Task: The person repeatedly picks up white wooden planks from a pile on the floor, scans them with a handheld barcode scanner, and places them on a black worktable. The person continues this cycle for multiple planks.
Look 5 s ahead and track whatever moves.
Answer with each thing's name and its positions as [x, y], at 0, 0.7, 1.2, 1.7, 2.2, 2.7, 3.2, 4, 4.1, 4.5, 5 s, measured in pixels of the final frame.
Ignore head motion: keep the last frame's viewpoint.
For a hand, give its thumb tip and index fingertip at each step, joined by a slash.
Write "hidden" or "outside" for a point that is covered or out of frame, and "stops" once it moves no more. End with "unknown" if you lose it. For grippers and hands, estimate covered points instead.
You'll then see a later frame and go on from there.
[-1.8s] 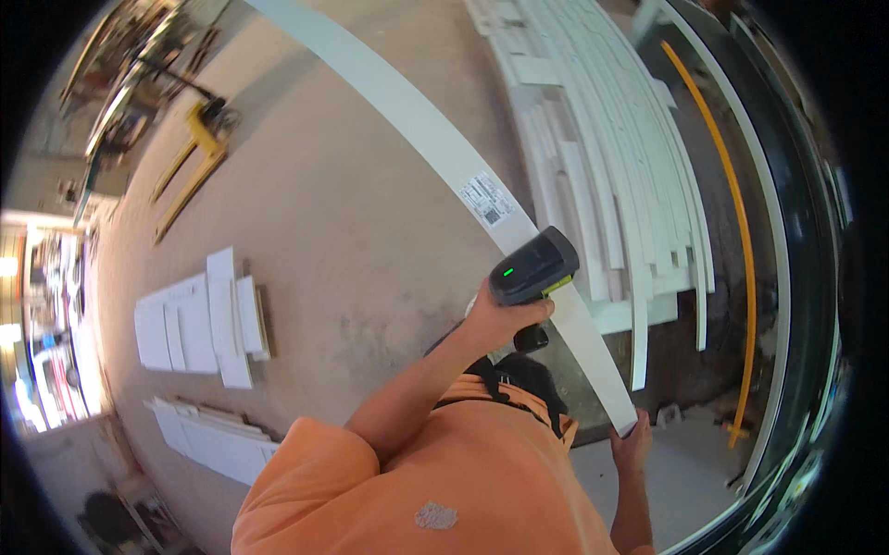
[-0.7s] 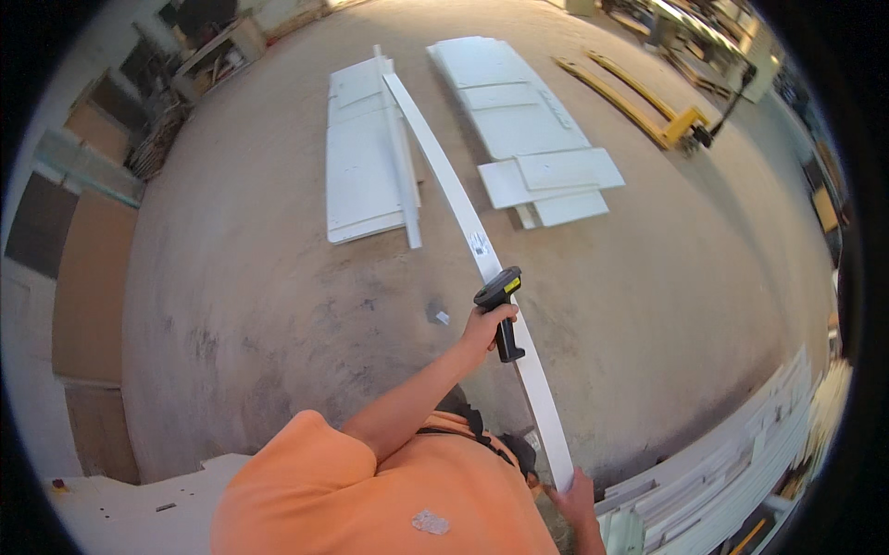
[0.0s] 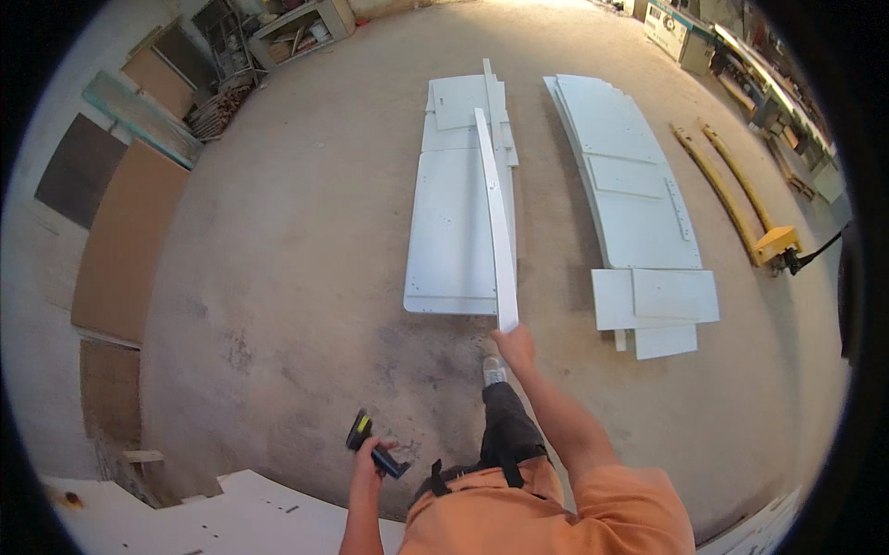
black handheld barcode scanner: [367, 437] [385, 406] [382, 367] [530, 418] [579, 460] outside outside outside outside outside [587, 442]
long white plank: [497, 208] [618, 262] [496, 229] stops
long white plank: hidden hidden hidden outside outside outside outside [664, 502] [665, 483] [635, 408] [629, 426]
left hand: [376, 438]/[381, 442] [395, 416]/[394, 422] [384, 374]/[383, 369] [519, 428]/[517, 415] [570, 467]/[571, 453] outside/[620, 554] outside outside outside outside [595, 454]/[583, 460]
right hand: [494, 335]/[510, 334] [522, 395]/[539, 391] [539, 502]/[541, 508] [464, 542]/[457, 545] outside outside outside outside outside outside outside

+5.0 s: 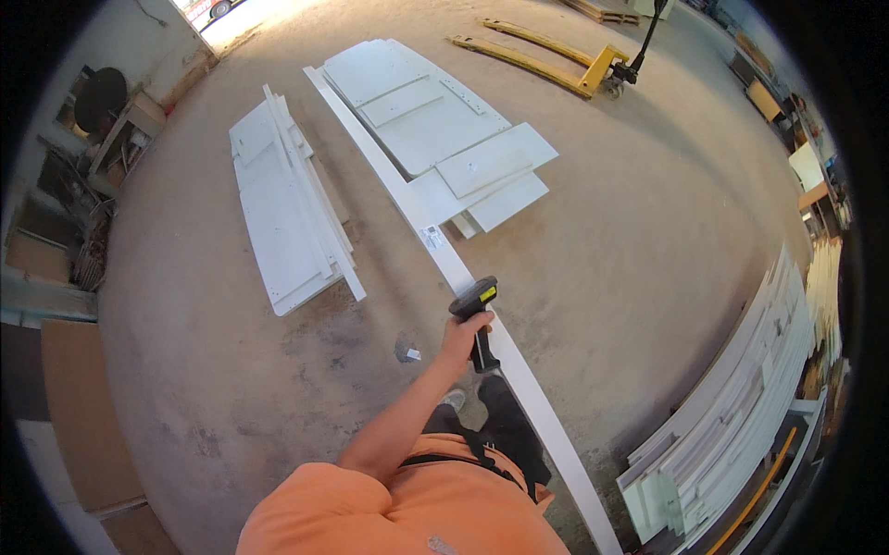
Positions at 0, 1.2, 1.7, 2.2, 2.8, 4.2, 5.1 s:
black handheld barcode scanner: [475, 305] [528, 212] [412, 419] [476, 373] [466, 281] [628, 533] [629, 534]
long white plank: [433, 239] [493, 155] [454, 162] [454, 144] [435, 148] stops
narrow white plank: hidden hidden hidden hidden hidden [719, 470] [708, 486]
left hand: [490, 310]/[487, 324] [540, 219]/[536, 230] [432, 418]/[432, 429] [497, 379]/[480, 379] [465, 295]/[458, 292] [623, 544]/[615, 537] [627, 544]/[621, 539]
right hand: outside [628, 341]/[641, 323] [565, 302]/[570, 287] [544, 279]/[550, 256] [540, 410]/[546, 415] outside [623, 548]/[636, 543]

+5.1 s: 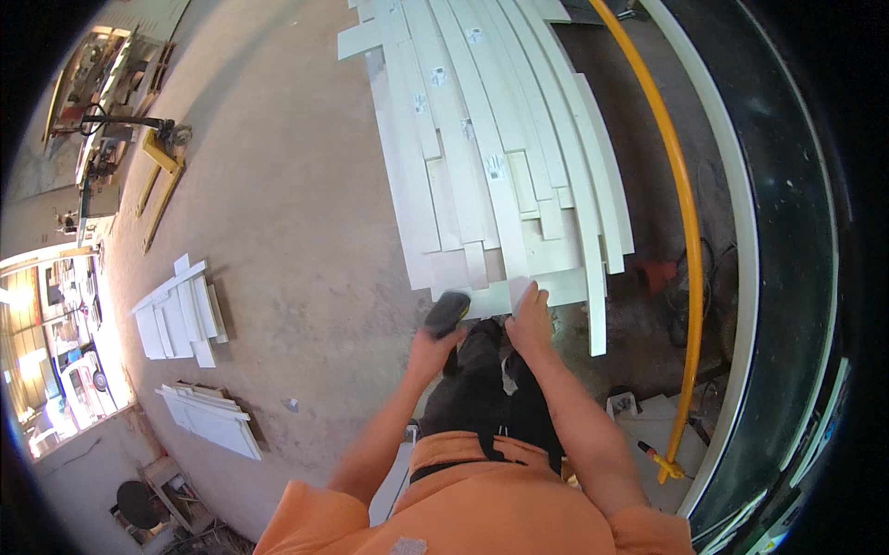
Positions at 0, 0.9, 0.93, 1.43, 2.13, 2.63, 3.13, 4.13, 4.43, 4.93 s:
black handheld barcode scanner: [446, 316] [463, 239] [462, 239] [463, 246] [424, 274] [449, 307] [494, 274] [795, 390] [792, 341] [759, 302]
medium white plank: [474, 33] [474, 33] [474, 33] [471, 41] [479, 44] [506, 98] [554, 143] [781, 308] [772, 349] [756, 357]
left hand: [461, 330]/[452, 329] [475, 254]/[465, 252] [474, 255]/[465, 253] [470, 265]/[462, 258] [443, 287]/[430, 287] [456, 322]/[443, 317] [492, 312]/[483, 294] [787, 414]/[792, 398] [795, 357]/[781, 349] [766, 297]/[754, 303]
right hand: [515, 316]/[537, 284] [509, 281]/[530, 255] [509, 266]/[529, 240] [511, 182]/[528, 155] [508, 166]/[533, 134] [525, 234]/[553, 204] [583, 272]/[610, 262] [773, 414]/[792, 394] [785, 405]/[770, 398] [785, 398]/[771, 394]

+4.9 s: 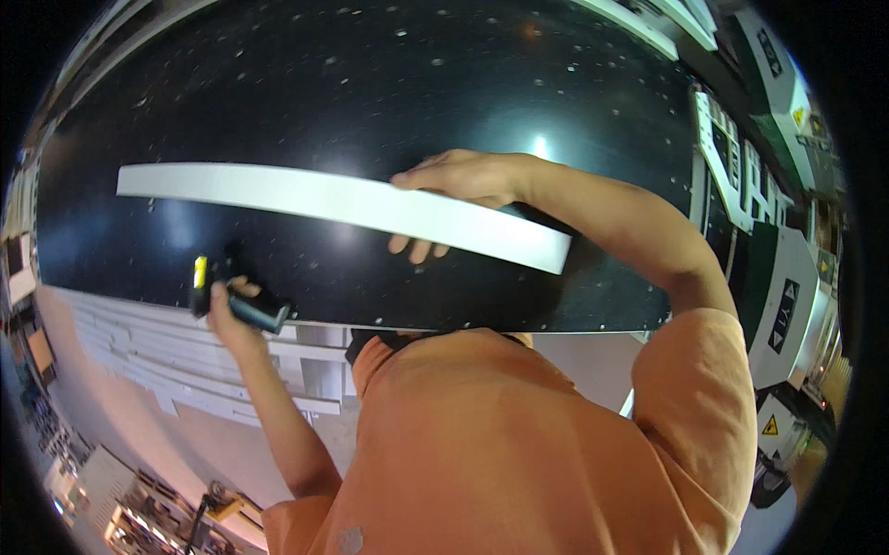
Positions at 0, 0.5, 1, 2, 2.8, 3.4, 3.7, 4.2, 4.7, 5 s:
black handheld barcode scanner: [222, 291] [205, 288] [198, 292] [198, 285] [205, 280] [208, 279] [202, 283] [187, 295] [205, 336] [335, 442]
medium white plank: [347, 200] [377, 167] [342, 177] [436, 74] [591, 15] [606, 6] outside stops
white plank with drilled holes: outside outside outside [373, 106] [373, 106] [373, 106] [373, 106] [373, 106] [327, 70] [278, 203]
left hand: [213, 281]/[235, 276] [200, 279]/[217, 276] [197, 284]/[210, 283] [199, 277]/[211, 277] [199, 271]/[216, 271] [203, 272]/[218, 267] [198, 277]/[212, 274] [188, 290]/[204, 286] [213, 339]/[227, 333] [344, 445]/[342, 435]
right hand: [400, 179]/[390, 212] [477, 178]/[467, 145] outside [485, 103]/[479, 54] [647, 46]/[639, 34] [654, 39]/[665, 40] [624, 27]/[624, 22] [624, 28]/[625, 21] [427, 149]/[409, 103] [412, 363]/[371, 358]

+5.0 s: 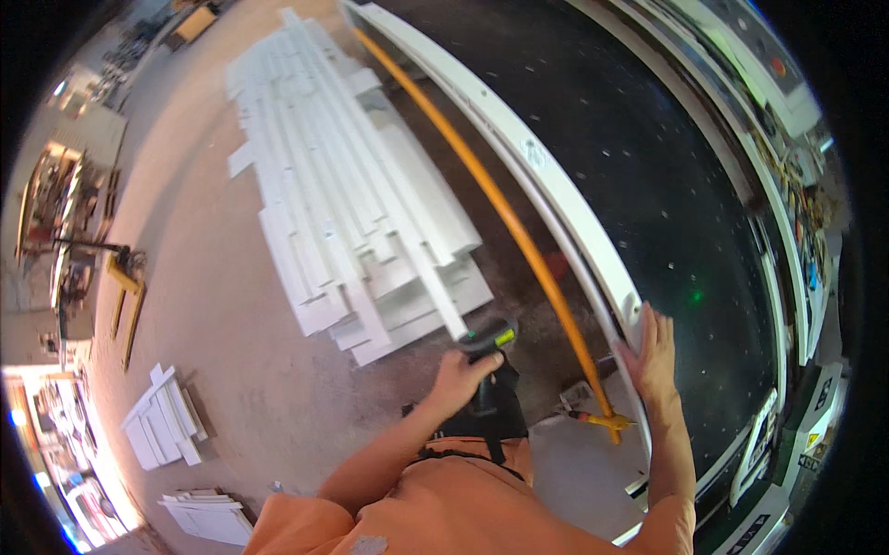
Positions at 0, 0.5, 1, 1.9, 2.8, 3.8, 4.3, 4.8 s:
black handheld barcode scanner: [486, 345] [238, 440] [163, 500] [154, 517] [169, 527] outside [186, 494] [190, 425]
white plank with drilled holes: [572, 208] [272, 360] [224, 453] [232, 475] [190, 502] hidden hidden hidden
left hand: [499, 353]/[497, 348] [250, 454]/[253, 444] [173, 510]/[167, 502] [153, 516]/[153, 513] [167, 526]/[170, 523] outside [189, 499]/[190, 498] [192, 431]/[193, 428]
right hand: [627, 342]/[645, 302] [347, 469]/[303, 450] [193, 431]/[164, 431] [155, 385]/[146, 381] [175, 519]/[171, 507] [199, 515]/[196, 507] [267, 503]/[279, 505] [290, 507]/[298, 511]

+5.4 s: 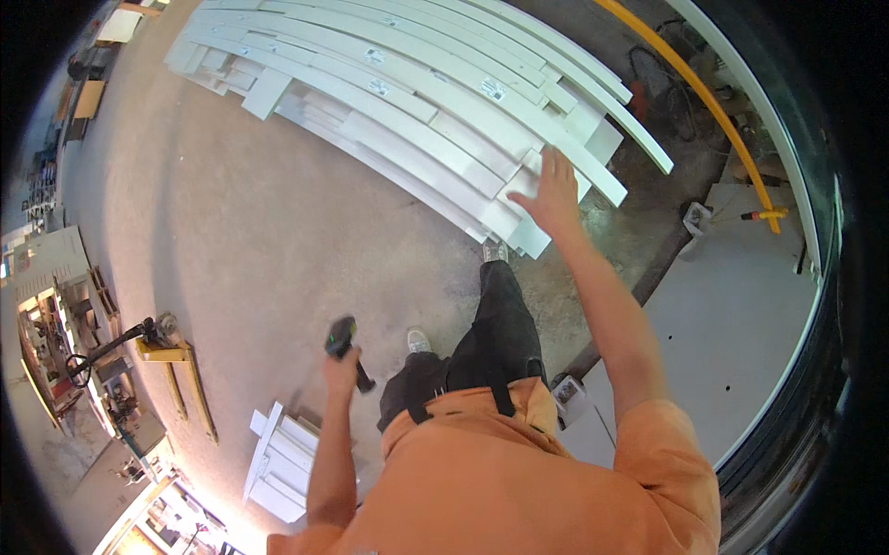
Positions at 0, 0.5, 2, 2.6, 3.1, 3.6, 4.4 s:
black handheld barcode scanner: [343, 341] [440, 238] [233, 500] [300, 527] [321, 545] [299, 538] [251, 498]
narrow white plank: [444, 64] [453, 68] [176, 443] [235, 469] [246, 492] [233, 488] [216, 475]
short white plank: hidden hidden [203, 470] [296, 518] [315, 536] [292, 530] [250, 498]
left hand: [358, 347]/[353, 352] [454, 255]/[446, 256] [244, 508]/[235, 495] [295, 525]/[298, 519] [317, 543]/[319, 539] [294, 537]/[295, 532] [249, 497]/[253, 494]
right hand: [515, 194]/[548, 151] [505, 155]/[519, 105] [343, 466]/[317, 431] [249, 459]/[237, 445] [256, 484]/[246, 472] [236, 481]/[227, 472] [229, 467]/[219, 459]

